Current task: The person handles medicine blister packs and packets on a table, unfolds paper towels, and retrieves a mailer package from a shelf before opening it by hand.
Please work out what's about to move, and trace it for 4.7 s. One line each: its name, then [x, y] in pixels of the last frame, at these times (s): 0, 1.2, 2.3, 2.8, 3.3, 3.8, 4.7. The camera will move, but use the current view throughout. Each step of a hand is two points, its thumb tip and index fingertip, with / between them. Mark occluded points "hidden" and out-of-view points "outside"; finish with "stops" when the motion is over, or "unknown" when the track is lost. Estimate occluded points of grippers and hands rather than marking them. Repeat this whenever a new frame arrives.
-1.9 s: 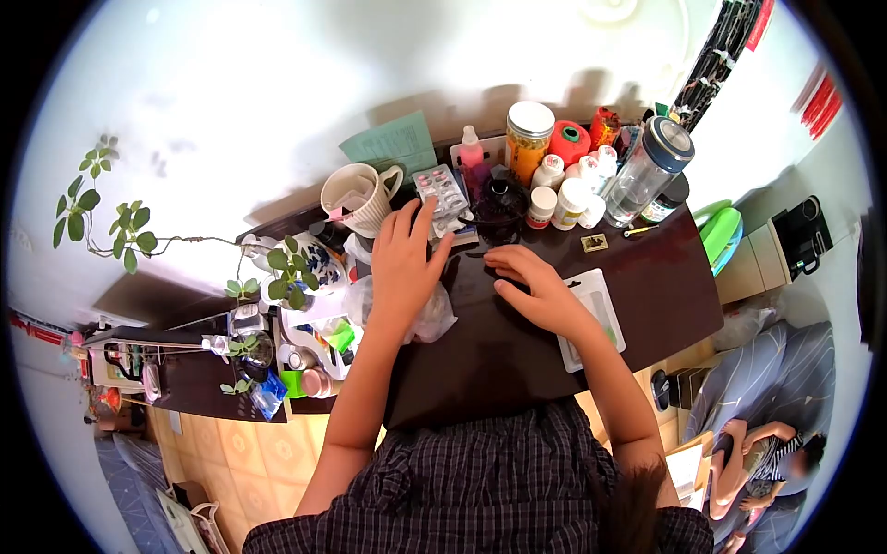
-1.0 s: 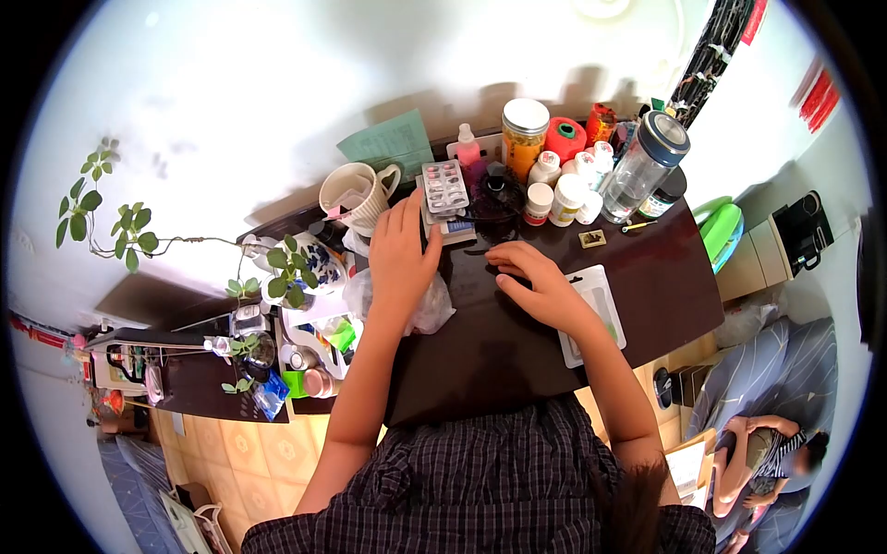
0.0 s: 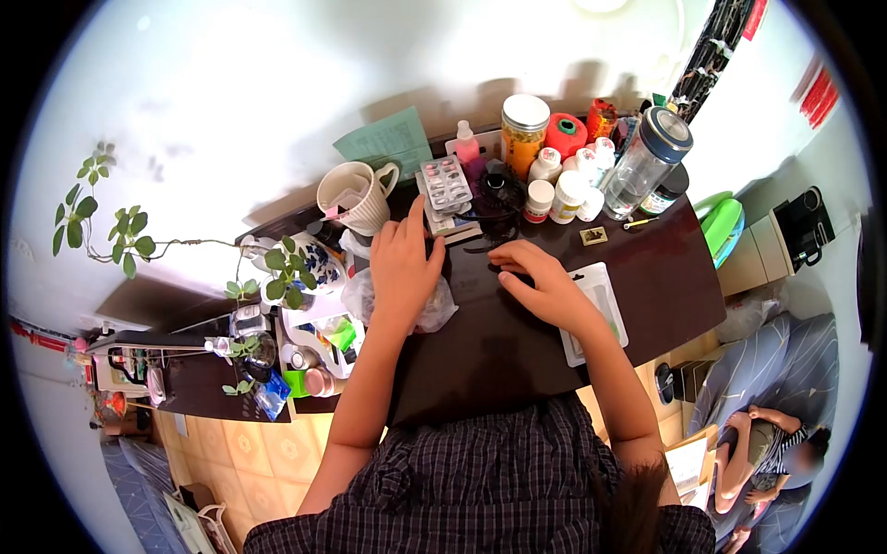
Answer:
translucent plastic bag with red contents: [417, 301] [406, 294] [407, 342] [411, 351] [413, 340] [411, 319] [395, 251]
white zip pouch with clear window: [593, 313] [593, 313] [560, 308] [421, 218] [418, 212] [420, 203] [420, 203]
left hand: [438, 238]/[423, 198] [389, 340]/[378, 287] [382, 383]/[375, 336] [385, 393]/[376, 347] [384, 381]/[375, 335] [384, 360]/[368, 326] [404, 298]/[378, 259]
right hand: [507, 278]/[495, 258] [563, 249]/[556, 236] [573, 300]/[572, 271] [421, 187]/[432, 189] [412, 185]/[429, 174] [501, 289]/[502, 286] [537, 314]/[533, 312]

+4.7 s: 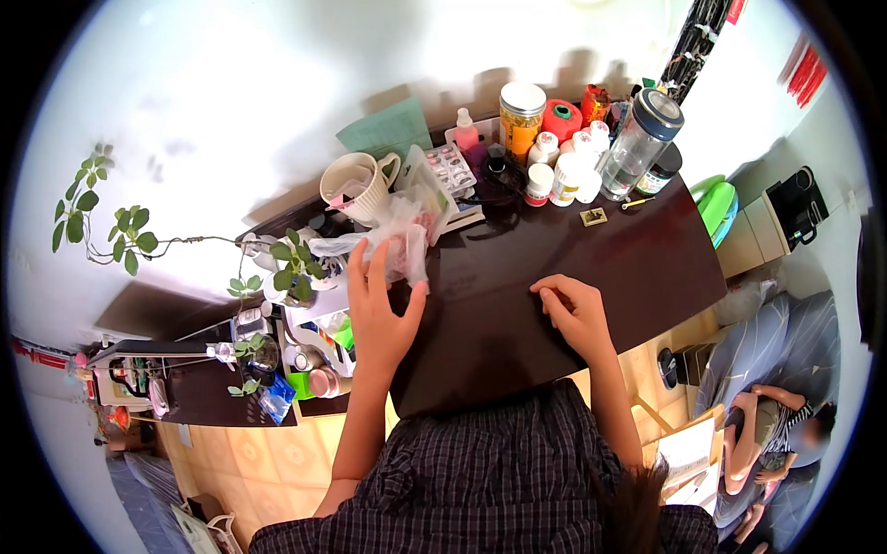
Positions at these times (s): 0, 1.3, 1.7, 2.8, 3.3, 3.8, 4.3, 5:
thin yellow stick tool: [638, 202] [636, 203] [635, 211] [638, 225] hidden hidden hidden hidden
left hand: [413, 282]/[387, 244] [441, 332]/[447, 323] [429, 326]/[436, 318] [422, 317]/[428, 309] stops
right hand: [545, 293]/[540, 291] [654, 215]/[650, 204] [652, 214]/[648, 207] [644, 215]/[643, 207] [636, 212]/[642, 209] [634, 216]/[640, 211] stops

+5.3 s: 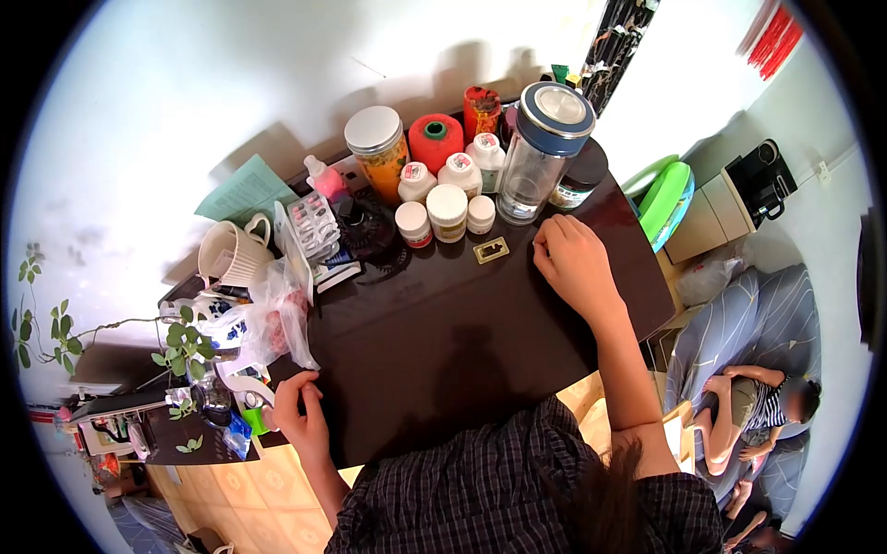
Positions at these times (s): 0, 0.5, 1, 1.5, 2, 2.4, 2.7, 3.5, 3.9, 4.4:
tiny silver metal disc: hidden hidden hidden [504, 259] [440, 270] [249, 305] [245, 291] [232, 319] [238, 318] [235, 325]
left hand: [306, 384]/[312, 376] [306, 383]/[311, 377] [308, 384]/[312, 376] [319, 378]/[321, 370] [359, 336]/[314, 323] [278, 299]/[201, 297] [262, 295]/[205, 285] [223, 344]/[226, 293] [230, 335]/[233, 295] [232, 343]/[229, 302]
right hand: [543, 245]/[549, 243] [540, 244]/[545, 238] [541, 242]/[549, 236] [507, 257]/[511, 258] [354, 317]/[359, 310] [241, 300]/[252, 296] [257, 300]/[252, 281] [244, 323]/[178, 290] [241, 318]/[187, 292] [246, 331]/[184, 305]

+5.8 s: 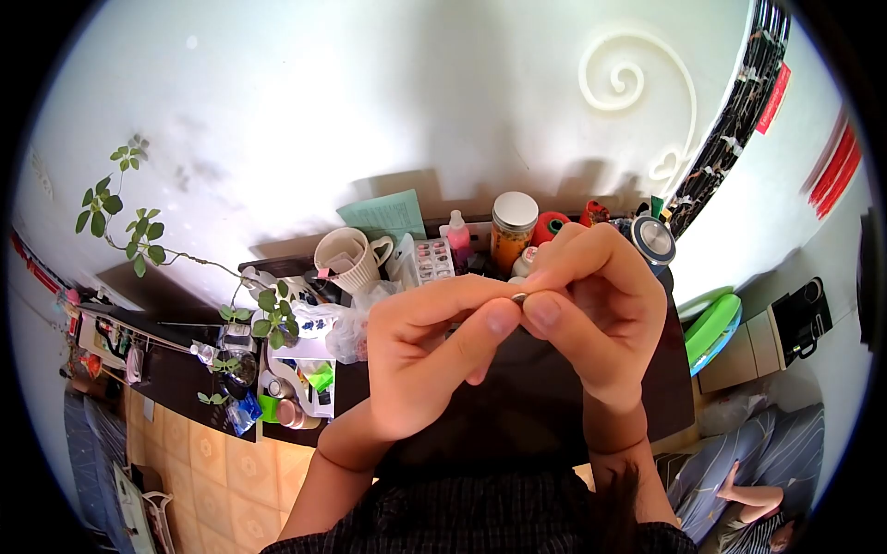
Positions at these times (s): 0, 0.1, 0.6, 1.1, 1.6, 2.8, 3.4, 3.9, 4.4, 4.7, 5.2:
left hand: [496, 312]/[529, 288] [496, 312]/[530, 293] [497, 301]/[530, 299] [507, 298]/[519, 266] [500, 280]/[509, 260] [548, 340]/[540, 336] [505, 334]/[507, 331] stops
right hand: [525, 304]/[533, 285] [528, 302]/[535, 287] [538, 288]/[544, 282] [545, 287]/[552, 285] [533, 274]/[538, 269] [683, 275]/[659, 242] [721, 277]/[698, 256] [718, 281]/[695, 263] [718, 280]/[694, 264] [714, 278]/[691, 263] [710, 272]/[686, 258]

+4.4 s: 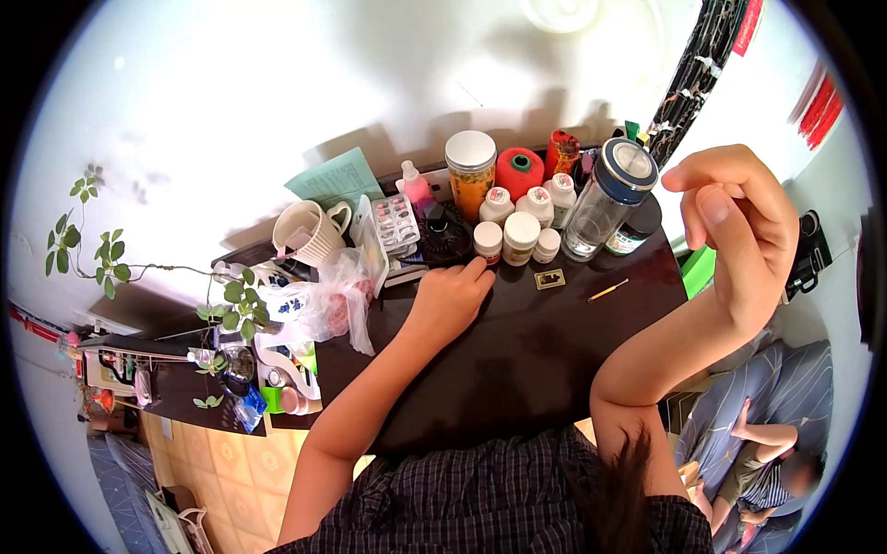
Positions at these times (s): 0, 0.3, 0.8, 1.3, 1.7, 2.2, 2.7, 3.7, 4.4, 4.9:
right hand: [713, 195]/[679, 177] [709, 193]/[674, 176] [702, 185]/[668, 170] [698, 186]/[667, 174] [695, 186]/[663, 176] [688, 191]/[656, 181] [591, 168]/[589, 166] [597, 182]/[595, 181] [596, 187]/[595, 186] [597, 189]/[597, 188]

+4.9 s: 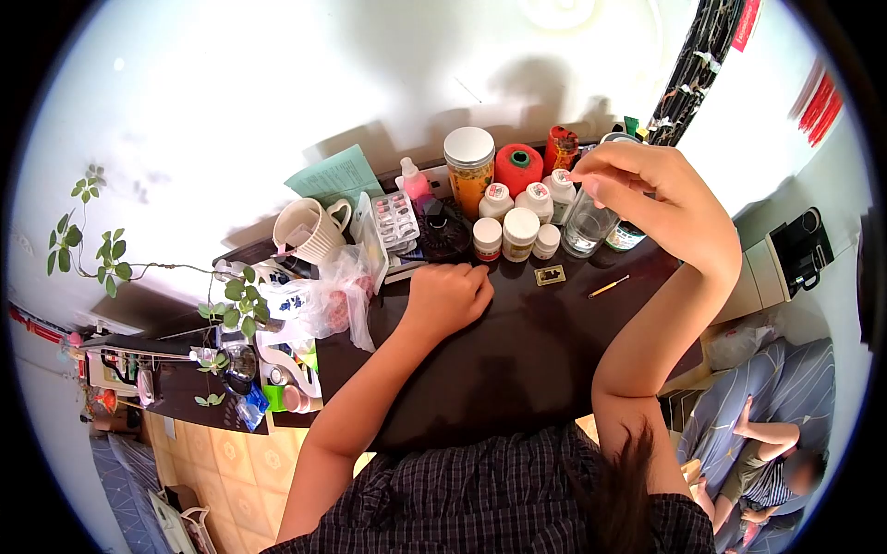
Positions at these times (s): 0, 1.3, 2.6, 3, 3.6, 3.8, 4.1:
left hand: [482, 282]/[481, 276] [522, 303]/[531, 277] [404, 415]/[395, 433] [408, 430]/[398, 445] [327, 484]/[329, 486] [317, 483]/[321, 483] [315, 483]/[319, 486]
right hand: [594, 182]/[594, 182] [595, 184]/[595, 184] [552, 236]/[530, 228] [453, 446]/[416, 428] [300, 516]/[301, 507] [300, 504]/[305, 498] [323, 432]/[323, 417]

